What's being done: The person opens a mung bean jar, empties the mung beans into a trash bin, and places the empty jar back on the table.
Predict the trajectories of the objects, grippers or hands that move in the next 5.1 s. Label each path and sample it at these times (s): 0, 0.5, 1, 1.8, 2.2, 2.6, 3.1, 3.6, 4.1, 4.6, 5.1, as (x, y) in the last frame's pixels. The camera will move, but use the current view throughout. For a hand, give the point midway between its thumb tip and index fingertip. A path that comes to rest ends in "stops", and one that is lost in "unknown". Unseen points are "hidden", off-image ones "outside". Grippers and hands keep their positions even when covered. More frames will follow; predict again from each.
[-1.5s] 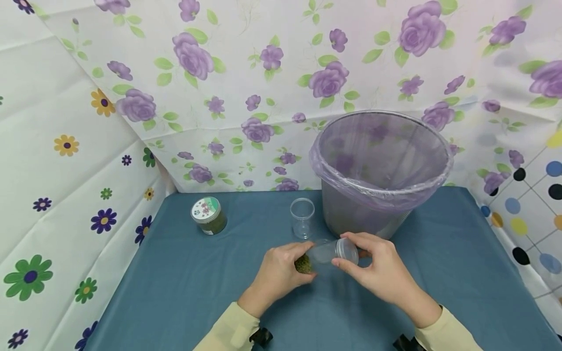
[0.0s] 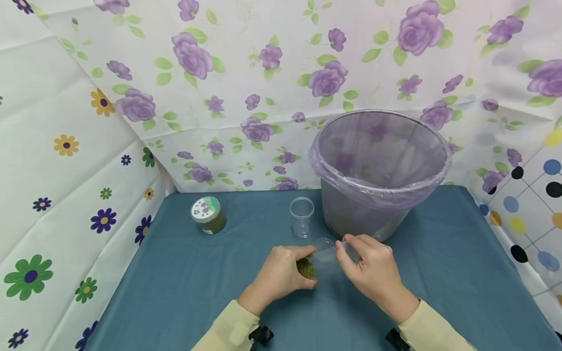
clear plastic mung bean jar: (323, 262) (322, 267) (317, 255) (313, 256) (314, 259) stops
small clear screw lid: (349, 254) (345, 261) (342, 249) (338, 250) (339, 254) (340, 252) (338, 257) stops
left hand: (315, 264) (317, 273) (310, 259) (304, 257) (304, 258) stops
right hand: (335, 240) (331, 249) (328, 241) (328, 240) (326, 251) (325, 243) (322, 254) (326, 247) (326, 243) (325, 247) (324, 252)

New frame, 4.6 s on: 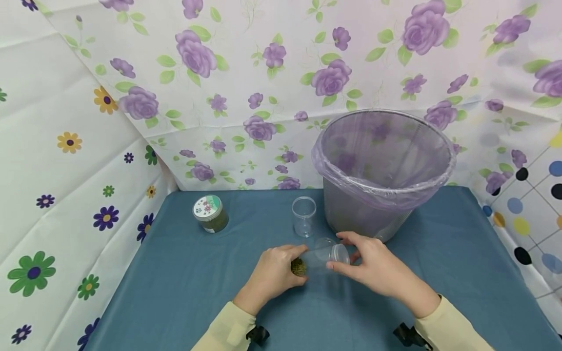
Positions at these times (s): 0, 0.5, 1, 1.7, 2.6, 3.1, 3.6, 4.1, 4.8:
clear plastic mung bean jar: (314, 261) (315, 262) (316, 264) (316, 264) (316, 265) (309, 261) (305, 256) stops
small clear screw lid: (341, 256) (341, 258) (342, 261) (341, 261) (342, 263) (346, 255) (353, 259) stops
left hand: (305, 261) (304, 261) (305, 262) (304, 262) (304, 263) (299, 261) (294, 258) stops
right hand: (327, 247) (326, 251) (327, 259) (328, 260) (329, 261) (335, 253) (342, 257) stops

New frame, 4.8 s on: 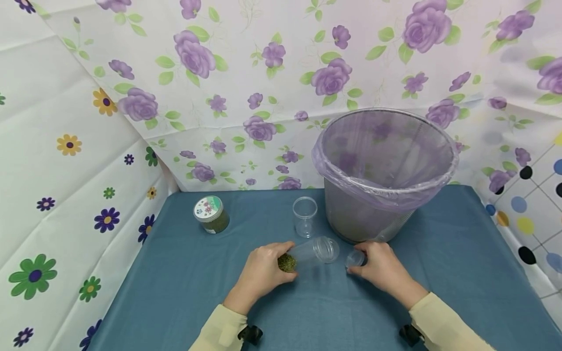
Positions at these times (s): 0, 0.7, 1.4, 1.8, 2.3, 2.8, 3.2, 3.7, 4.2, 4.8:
clear plastic mung bean jar: (306, 255) (305, 255) (304, 255) (300, 253) (297, 248) (291, 237) (276, 212) (270, 181) (273, 173) (273, 170)
left hand: (294, 257) (294, 258) (293, 257) (291, 256) (289, 251) (284, 241) (272, 219) (266, 191) (269, 184) (268, 181)
right hand: (345, 257) (347, 258) (346, 258) (346, 257) (346, 247) (379, 207) (434, 147) (457, 128) (441, 141) (438, 146)

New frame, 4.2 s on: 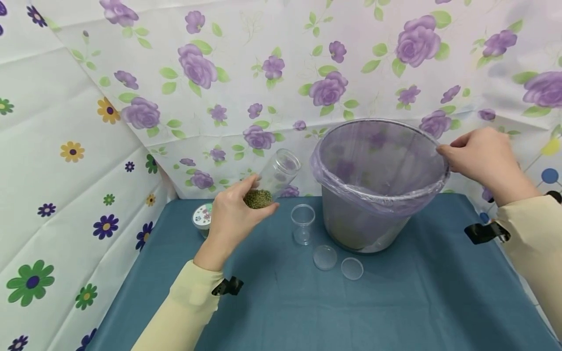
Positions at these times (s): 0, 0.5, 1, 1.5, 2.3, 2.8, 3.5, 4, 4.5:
clear plastic mung bean jar: (272, 180) (272, 178) (274, 159) (288, 145) (301, 147) stops
left hand: (268, 191) (267, 188) (266, 169) (273, 152) (284, 151) (285, 151) (284, 149) (282, 143) (281, 137)

